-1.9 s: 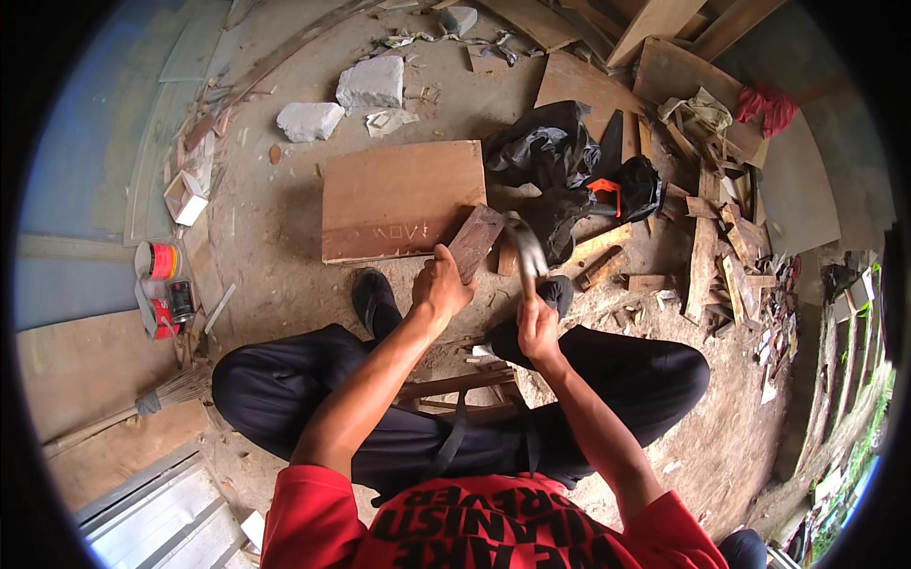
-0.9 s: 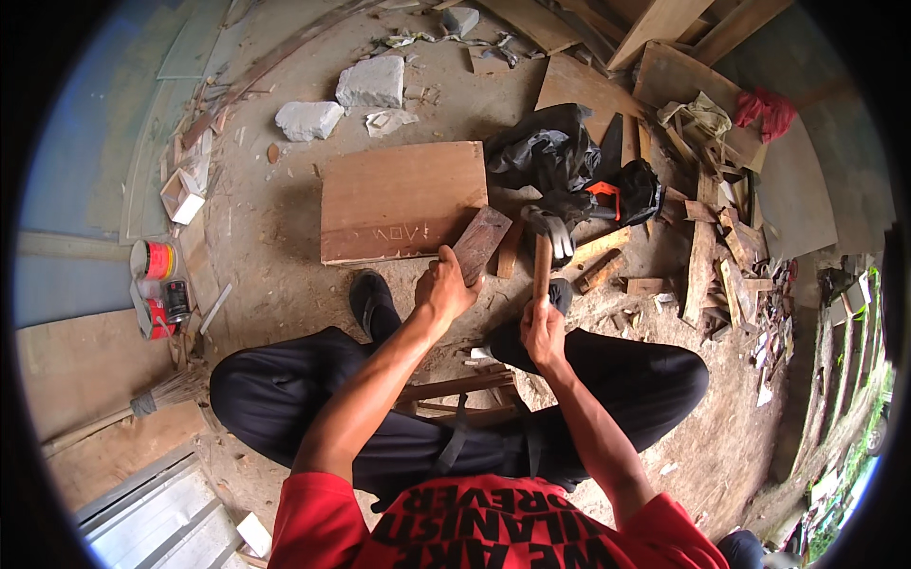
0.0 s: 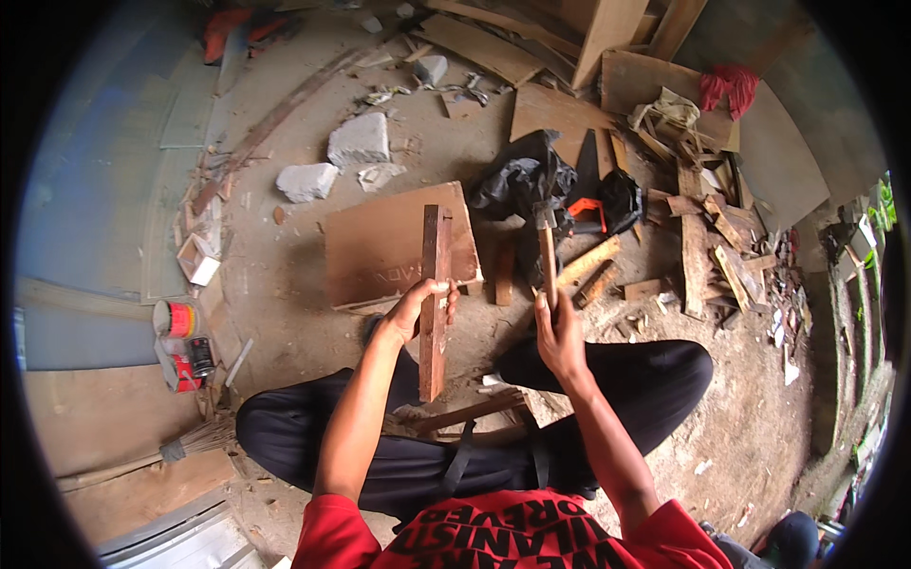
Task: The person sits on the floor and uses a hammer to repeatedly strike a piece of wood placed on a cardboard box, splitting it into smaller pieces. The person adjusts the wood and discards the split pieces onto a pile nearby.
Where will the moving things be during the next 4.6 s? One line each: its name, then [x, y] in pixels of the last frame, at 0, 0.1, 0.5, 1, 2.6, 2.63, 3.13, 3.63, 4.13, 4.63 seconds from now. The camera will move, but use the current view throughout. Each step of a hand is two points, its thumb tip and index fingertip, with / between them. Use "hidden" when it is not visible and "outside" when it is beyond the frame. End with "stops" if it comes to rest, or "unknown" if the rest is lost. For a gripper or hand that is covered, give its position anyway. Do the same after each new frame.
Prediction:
claw hammer with wooden handle: [548, 259] [546, 259] [513, 348] [521, 341] [562, 253] [560, 258] [551, 282] [531, 288] [535, 284] [540, 286]
short reddish-brown wood block: [434, 299] [432, 288] [442, 292] [444, 293] [468, 233] [465, 234] [418, 230] [415, 241] [415, 241] [418, 232]
left hand: [442, 285]/[454, 291] [435, 294]/[454, 277] [443, 300]/[458, 279] [443, 302]/[465, 273] [447, 273]/[435, 279] [442, 268]/[430, 272] [427, 247]/[414, 240] [491, 249]/[494, 252] [517, 291]/[506, 293] [428, 273]/[387, 251]
right hand: [544, 299]/[547, 291] [545, 306]/[546, 294] [560, 379]/[552, 390] [567, 377]/[551, 374] [552, 306]/[552, 293] [553, 308]/[554, 297] [557, 320]/[564, 311] [540, 326]/[551, 314] [546, 319]/[548, 319] [546, 319]/[547, 320]

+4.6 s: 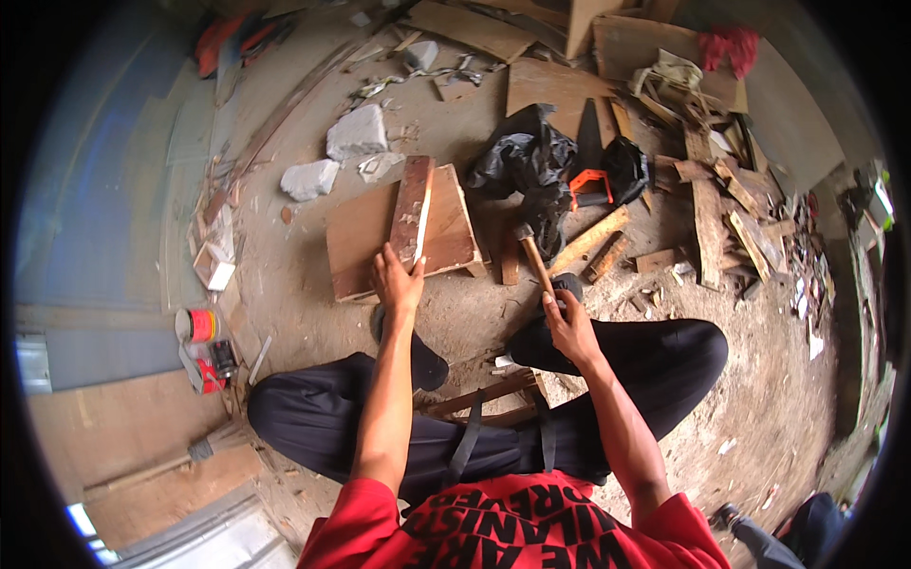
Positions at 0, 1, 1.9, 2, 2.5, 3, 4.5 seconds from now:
claw hammer with wooden handle: [537, 263] [618, 280] [499, 246] [496, 251] [519, 252] [460, 229] [431, 236]
short reddish-brown wood block: [410, 220] [671, 223] [653, 230] [651, 227] [617, 240] [587, 234] [586, 233]
left hand: [425, 260]/[383, 243] [575, 270]/[565, 268] [508, 256]/[512, 251] [508, 258]/[511, 253] [518, 256]/[522, 257] [463, 230]/[467, 244] [528, 264]/[533, 261]
right hand: [545, 297]/[548, 298] [603, 307]/[596, 302] [623, 246]/[641, 261] [623, 241]/[643, 258] [570, 255]/[582, 266] [570, 270]/[587, 267] [699, 279]/[690, 287]

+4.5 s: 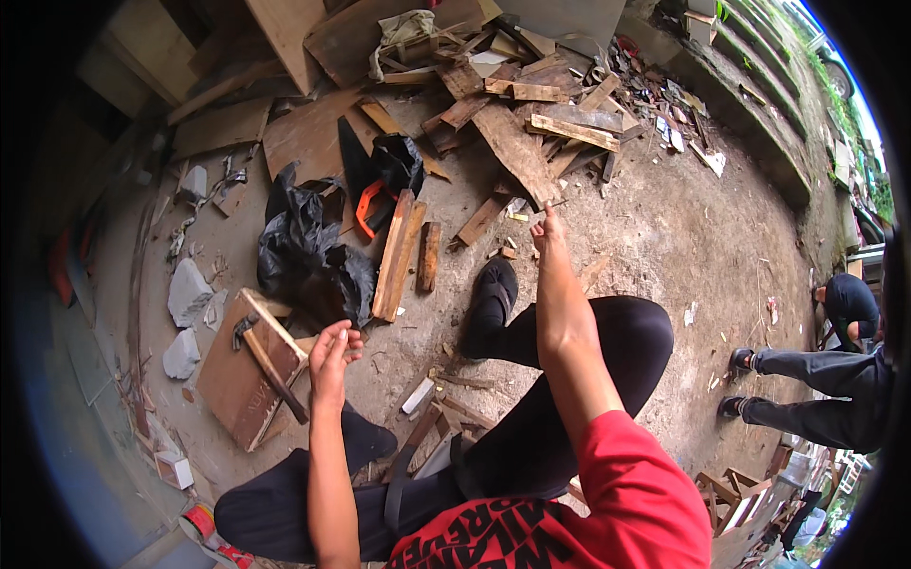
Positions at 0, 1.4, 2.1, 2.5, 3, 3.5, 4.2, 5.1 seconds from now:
long wide brown plank: [517, 152] [466, 68] [127, 410] [131, 378] [134, 366] [217, 283] [410, 209] [197, 448]
left hand: [339, 335]/[346, 326] [325, 343]/[333, 331] [173, 400]/[210, 372] [199, 331]/[257, 303] [215, 346]/[265, 319] [311, 326]/[352, 298] [380, 262]/[402, 252] [207, 456]/[214, 443]
right hand: [541, 200]/[539, 212] outside unknown

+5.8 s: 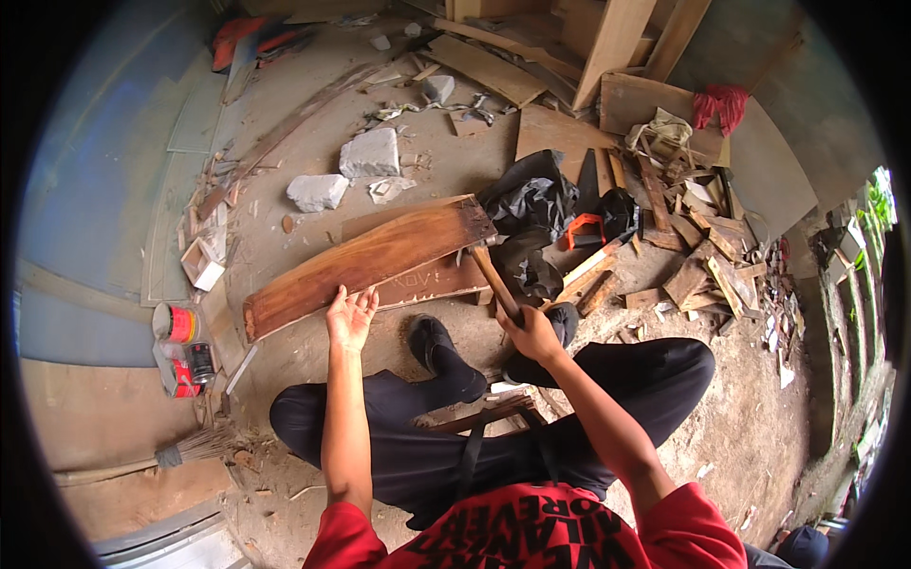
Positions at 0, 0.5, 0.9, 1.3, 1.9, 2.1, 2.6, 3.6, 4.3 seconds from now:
claw hammer with wooden handle: [491, 277] [573, 297] [628, 286] [622, 292] [549, 266] [534, 257] [532, 261] [555, 244] [522, 299]
long wide brown plank: [370, 262] [407, 256] [417, 255] [415, 258] [407, 266] [404, 265] [405, 265] [407, 265] [399, 223]
left hand: [341, 286]/[356, 283] [378, 273]/[395, 272] [401, 268]/[407, 288] [501, 266]/[467, 209] [481, 264]/[462, 230] [484, 257]/[467, 228] [483, 256]/[467, 228] [496, 279]/[473, 231] [472, 215]/[453, 203]
right hand: [500, 318]/[515, 322] [552, 355]/[563, 368] [576, 337]/[574, 353] [589, 327]/[587, 341] [546, 315]/[533, 329] [537, 301]/[529, 317] [537, 306]/[532, 321] [571, 278]/[563, 302] [532, 338]/[540, 331]

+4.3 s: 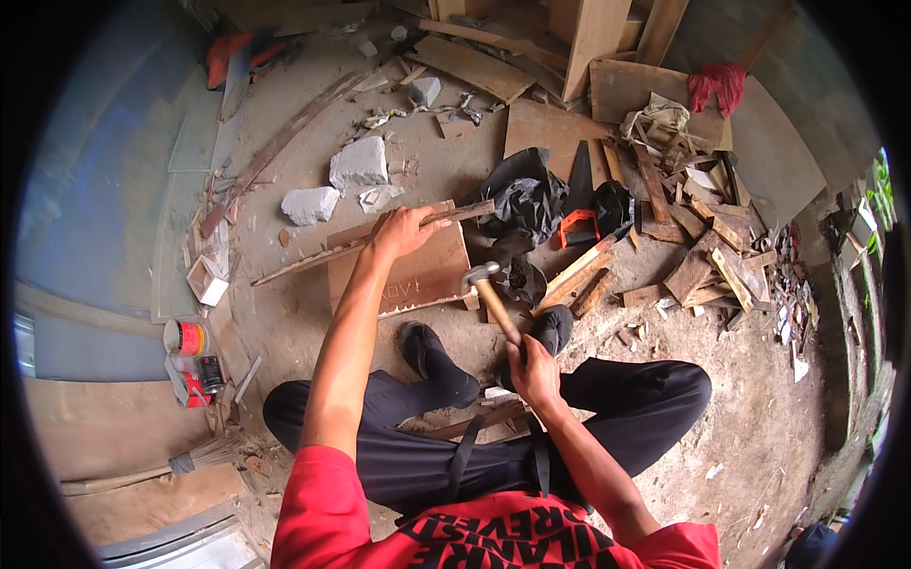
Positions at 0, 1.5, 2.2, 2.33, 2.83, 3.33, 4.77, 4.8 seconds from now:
claw hammer with wooden handle: [497, 309] [448, 289] [448, 289] [448, 289] [450, 289] [521, 366] [494, 306] [493, 304]
long wide brown plank: [374, 239] [346, 228] [339, 218] [348, 218] [369, 248] [390, 274] [382, 289] [381, 290]
left hand: [445, 225]/[428, 214] [362, 209]/[348, 213] [322, 243]/[316, 237] [329, 247]/[323, 239] [386, 244]/[377, 223] [450, 281]/[442, 253] [459, 271]/[436, 245] [459, 270]/[436, 244]
right hand: [513, 346]/[523, 338] [425, 231]/[428, 246] [521, 301]/[526, 300] [529, 285]/[535, 281] [467, 326]/[489, 302] [535, 398]/[547, 410] [516, 351]/[526, 357] [515, 349]/[525, 356]

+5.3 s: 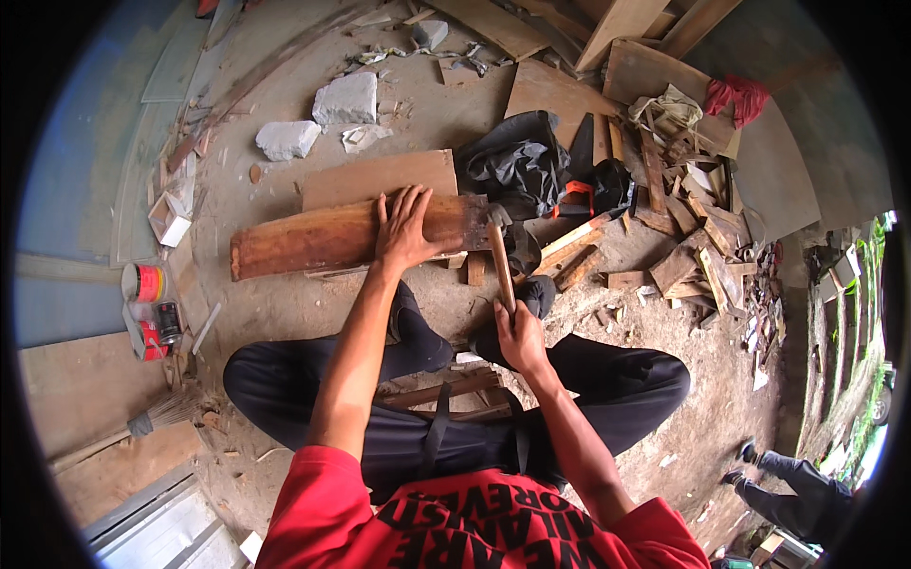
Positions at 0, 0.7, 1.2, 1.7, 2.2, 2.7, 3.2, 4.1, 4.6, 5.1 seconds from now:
claw hammer with wooden handle: [501, 262] [483, 338] [537, 371] [506, 260] [528, 270] [520, 304] [520, 298] [514, 328] [510, 327] [517, 319]
long wide brown plank: [359, 235] [337, 186] [378, 205] [368, 194] [383, 223] stops
left hand: [454, 242]/[428, 188] [328, 225]/[358, 161] [356, 261]/[400, 177] [364, 211]/[350, 202] [411, 224]/[398, 201] [422, 252]/[411, 222] [469, 247]/[469, 243] [525, 258]/[524, 257] [621, 173]/[613, 167] [509, 253]/[506, 255]
right hand: [499, 308]/[508, 320] [506, 326]/[496, 356] [557, 318]/[516, 328] [510, 291]/[480, 284] [506, 315]/[498, 301] [500, 345]/[502, 330] [500, 342]/[508, 327] [492, 349]/[497, 345] [480, 349]/[485, 348] [485, 354]/[491, 353]

